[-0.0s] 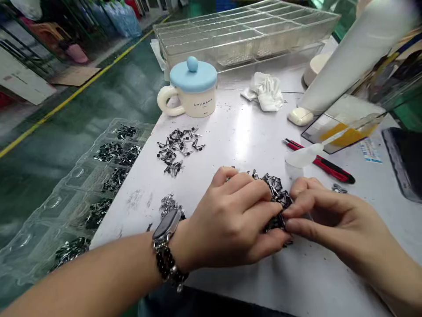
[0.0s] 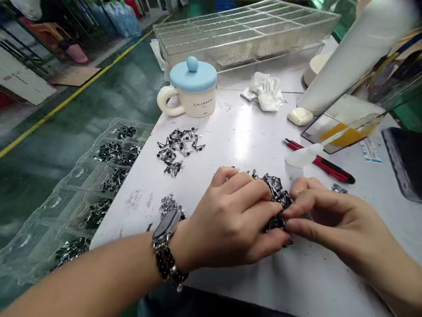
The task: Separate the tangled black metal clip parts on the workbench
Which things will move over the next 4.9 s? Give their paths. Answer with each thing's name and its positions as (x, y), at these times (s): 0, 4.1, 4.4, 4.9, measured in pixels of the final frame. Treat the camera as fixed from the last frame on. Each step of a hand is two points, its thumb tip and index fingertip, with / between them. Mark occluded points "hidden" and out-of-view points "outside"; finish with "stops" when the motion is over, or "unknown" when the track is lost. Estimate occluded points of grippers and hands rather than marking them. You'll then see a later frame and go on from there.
black metal clip frame: (284, 220) (308, 238) (306, 233) (306, 233)
left hand: (285, 227)/(273, 210) (299, 242)/(298, 219) (293, 234)/(297, 215) (296, 236)/(297, 216)

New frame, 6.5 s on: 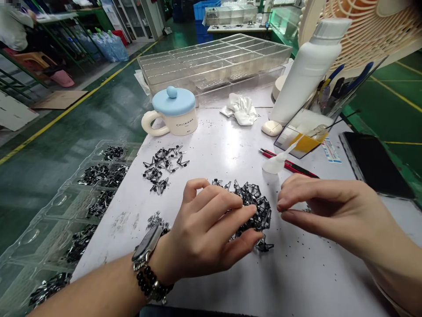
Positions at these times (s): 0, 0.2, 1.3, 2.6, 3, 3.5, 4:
black metal clip frame: (262, 219) (261, 218) (261, 217) (263, 221) (265, 220) (264, 216) (265, 229)
small silver metal piece: (280, 210) (277, 211) (267, 214) hidden hidden hidden hidden
left hand: (257, 228)/(254, 212) (257, 228)/(254, 212) (258, 226)/(252, 210) (257, 225)/(252, 209) (256, 225)/(251, 209) (259, 232)/(262, 201) (266, 229)/(261, 225)
right hand: (282, 217)/(280, 209) (281, 219)/(280, 209) (270, 216)/(269, 211) (269, 230)/(272, 221) (269, 228)/(272, 205) (271, 226)/(274, 208) (269, 234)/(272, 224)

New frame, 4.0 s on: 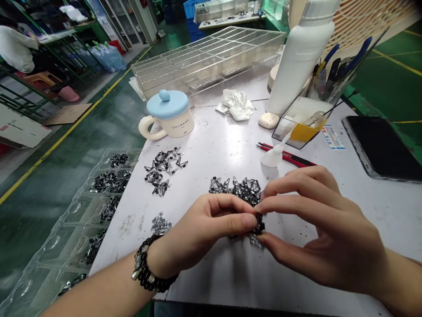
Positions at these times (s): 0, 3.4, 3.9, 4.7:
black metal clip frame: (259, 224) (246, 218) stops
left hand: (259, 223)/(256, 219) (251, 214)/(243, 218) stops
right hand: (265, 228)/(265, 218) (350, 106)/(419, 44) (340, 114)/(358, 97) (418, 114)/(417, 117)

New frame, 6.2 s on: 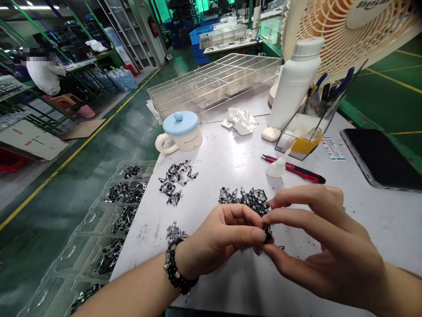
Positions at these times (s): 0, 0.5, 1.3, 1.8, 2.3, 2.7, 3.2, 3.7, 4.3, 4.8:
black metal clip frame: (267, 232) (266, 233) (180, 168) hidden hidden hidden hidden hidden hidden hidden
black metal clip frame: hidden hidden hidden hidden (257, 213) (263, 219) (263, 225) (272, 231) (276, 240) (276, 239)
small white glue bottle: (277, 167) (277, 167) (277, 167) (277, 167) (277, 167) (277, 167) (278, 167) (344, 157) (344, 188) (345, 185)
left hand: (267, 238)/(262, 232) (267, 239)/(260, 232) (197, 170)/(195, 162) (200, 177)/(200, 179) (254, 222)/(257, 208) (262, 235)/(264, 211) (268, 237)/(257, 215) (274, 247)/(263, 220) (278, 257)/(269, 227) (279, 258)/(269, 228)
right hand: (269, 232)/(270, 223) (268, 229)/(269, 222) (261, 216)/(260, 200) (264, 214)/(264, 194) (266, 210)/(264, 217) (272, 220)/(275, 231) (273, 170)/(288, 169) (357, 147)/(340, 156) (343, 181)/(329, 179) (330, 175)/(325, 180)

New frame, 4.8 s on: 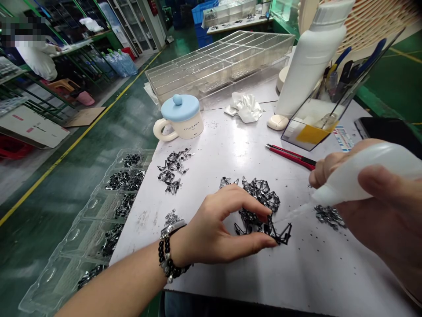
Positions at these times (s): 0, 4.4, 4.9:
small white glue bottle: (366, 174) (288, 157) (288, 157)
right hand: (349, 163)/(341, 169) (200, 204)/(194, 195) (284, 198)/(274, 188)

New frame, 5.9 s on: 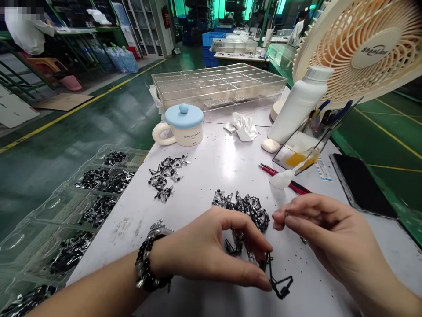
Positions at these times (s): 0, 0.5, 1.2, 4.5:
black metal clip frame: (278, 279) (266, 245) (261, 239) (274, 271)
small silver metal piece: (286, 214) (290, 219) (263, 235) hidden
left hand: (282, 305)/(270, 260) (268, 256)/(263, 233) (259, 245)/(258, 232) (280, 290)/(265, 264)
right hand: (287, 220)/(286, 213) (290, 227)/(293, 217) (265, 241)/(267, 238) unknown

